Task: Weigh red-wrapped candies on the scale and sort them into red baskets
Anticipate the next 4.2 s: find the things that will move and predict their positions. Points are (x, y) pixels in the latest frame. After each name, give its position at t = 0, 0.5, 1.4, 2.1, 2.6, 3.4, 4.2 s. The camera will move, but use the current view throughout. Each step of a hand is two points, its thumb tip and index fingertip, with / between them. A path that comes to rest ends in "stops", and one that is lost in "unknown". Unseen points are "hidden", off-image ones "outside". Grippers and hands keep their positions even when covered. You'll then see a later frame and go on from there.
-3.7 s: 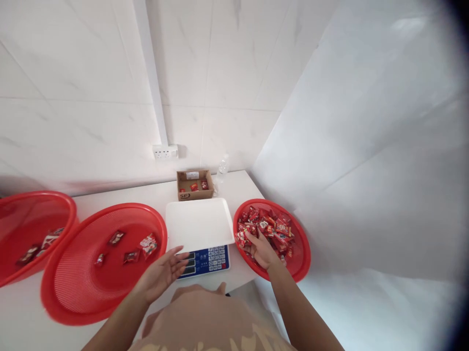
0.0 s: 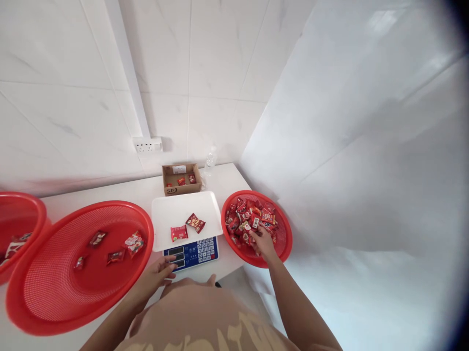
red candy packet with white label: (255, 222) (231, 214) (178, 216) stops
small red and cream candy packet: (245, 226) (222, 222) (191, 231) stops
slim red candy packet: hidden hidden (203, 237) (224, 244) hidden hidden hidden
left hand: (175, 263)/(175, 259) (176, 267)/(175, 262) (171, 267)/(170, 263) (184, 238)/(180, 231) (170, 267)/(170, 263) (174, 264)/(173, 260) (176, 266)/(175, 261)
right hand: (250, 230)/(250, 225) (226, 226)/(226, 221) (196, 231)/(196, 225) (220, 236)/(219, 232) (243, 238)/(241, 234) (237, 238)/(238, 234) (223, 226)/(222, 219)

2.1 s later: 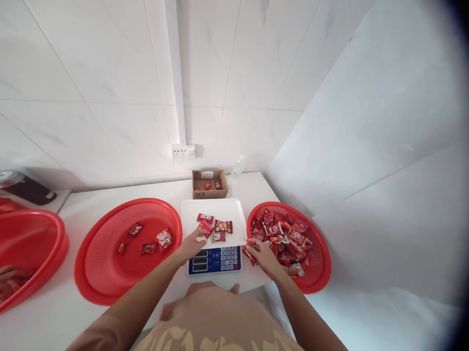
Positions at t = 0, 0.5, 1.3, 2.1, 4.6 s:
red plastic mesh basket: (26, 255) (26, 255) (26, 255) (26, 255) (116, 217)
small red patterned candy packet: hidden hidden hidden (250, 231) (211, 228)
left hand: (210, 240)/(207, 234) (197, 267)/(196, 263) (202, 264)/(199, 261) (203, 266)/(201, 262) (90, 246)/(88, 250)
right hand: (246, 245)/(245, 241) (270, 252)/(268, 247) (263, 251)/(264, 246) (250, 235)/(249, 228) (253, 248)/(251, 247)

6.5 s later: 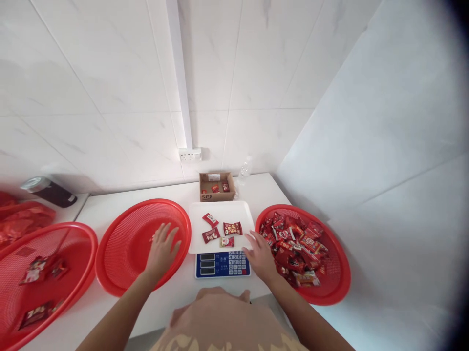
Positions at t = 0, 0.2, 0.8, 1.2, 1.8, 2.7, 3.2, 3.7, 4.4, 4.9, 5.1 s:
dark red and gold candy packet: (232, 228) (231, 226) (230, 232) (229, 236) (209, 251) (152, 234) stops
red candy packet with white label: (210, 220) (210, 220) (218, 223) (219, 229) (193, 231) (161, 234) stops
small red patterned candy packet: (154, 237) (156, 225) stops
plain red candy packet: hidden hidden hidden hidden hidden hidden hidden hidden (226, 227) (228, 233) (223, 239)
left hand: (179, 241)/(179, 230) (209, 243)/(213, 228) (217, 226)/(220, 223) (224, 227)/(225, 228) (218, 261)/(214, 242) (176, 256)/(178, 241) (170, 249)/(168, 236) (184, 243)/(179, 228) (201, 262)/(200, 242) (208, 256)/(208, 236) (210, 259)/(211, 239)
right hand: (244, 247)/(244, 235) (223, 246)/(220, 230) (231, 236)/(227, 234) (226, 225)/(223, 225) (212, 252)/(214, 232) (279, 273)/(281, 253) (288, 264)/(283, 255) (292, 239)/(291, 235) (222, 231)/(222, 222) (229, 240)/(224, 227) (230, 245)/(225, 231)

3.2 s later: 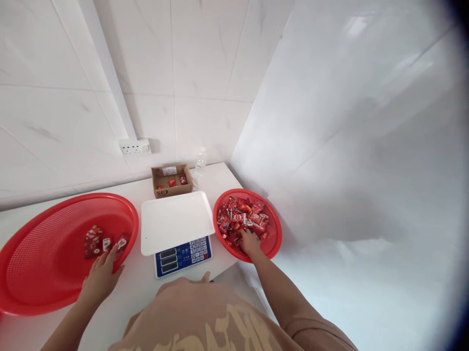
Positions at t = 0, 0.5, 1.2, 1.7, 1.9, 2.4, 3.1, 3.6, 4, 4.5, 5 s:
plain red candy packet: hidden hidden (185, 221) (187, 226) (182, 233) (178, 231) stops
bright red candy packet: hidden hidden hidden hidden (192, 233) (187, 238) (169, 253) (157, 257) (154, 259) (146, 266) (147, 266)
small orange-red candy packet: hidden hidden hidden hidden hidden hidden hidden hidden (240, 226) (196, 216) (181, 217)
left hand: (120, 260)/(115, 246) (135, 249)/(129, 233) (159, 262)/(157, 243) (167, 253)/(165, 234) (170, 256)/(169, 237) (176, 261)/(179, 239) (170, 249)/(172, 249) (157, 253)/(160, 253) (155, 254)/(158, 254) (147, 259)/(151, 259) (148, 259)/(151, 258)
right hand: (241, 240)/(238, 233) (241, 218)/(241, 215) (179, 225)/(179, 217) (187, 233)/(182, 221) (189, 237)/(183, 225) (184, 241)/(179, 232) (212, 233)/(210, 221) unknown

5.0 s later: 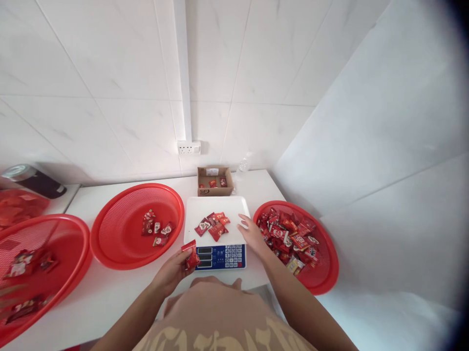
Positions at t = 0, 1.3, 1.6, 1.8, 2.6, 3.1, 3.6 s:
bright red candy packet: (191, 255) (191, 256) (193, 257) (193, 256) (194, 260) (213, 266) hidden
red and black candy packet: hidden hidden (273, 234) (256, 233) (229, 233) stops
left hand: (192, 249)/(194, 250) (195, 249)/(196, 252) (197, 251)/(197, 253) (196, 251)/(197, 253) (199, 255)/(198, 256) (217, 276)/(212, 264) (175, 247)/(174, 233)

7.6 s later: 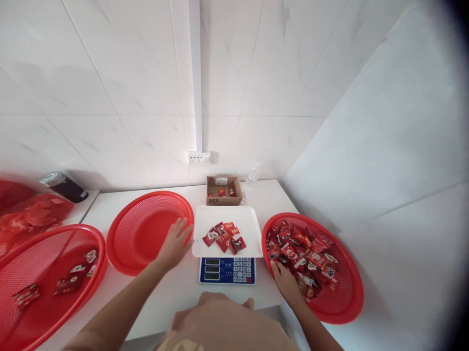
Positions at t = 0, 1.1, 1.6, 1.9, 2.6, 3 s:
red candy packet with white print: (210, 237) (210, 237) (210, 237) (220, 227) hidden hidden
small orange-red candy packet: (232, 228) (232, 228) (232, 228) (249, 225) (251, 232) (251, 232)
red and black candy packet: (237, 245) (237, 245) (237, 245) (244, 240) (209, 226) hidden
left hand: (191, 239)/(191, 226) (189, 233)/(188, 223) (242, 248)/(235, 224) (246, 242)/(246, 231) (212, 226)/(211, 223) (180, 234)/(177, 224)

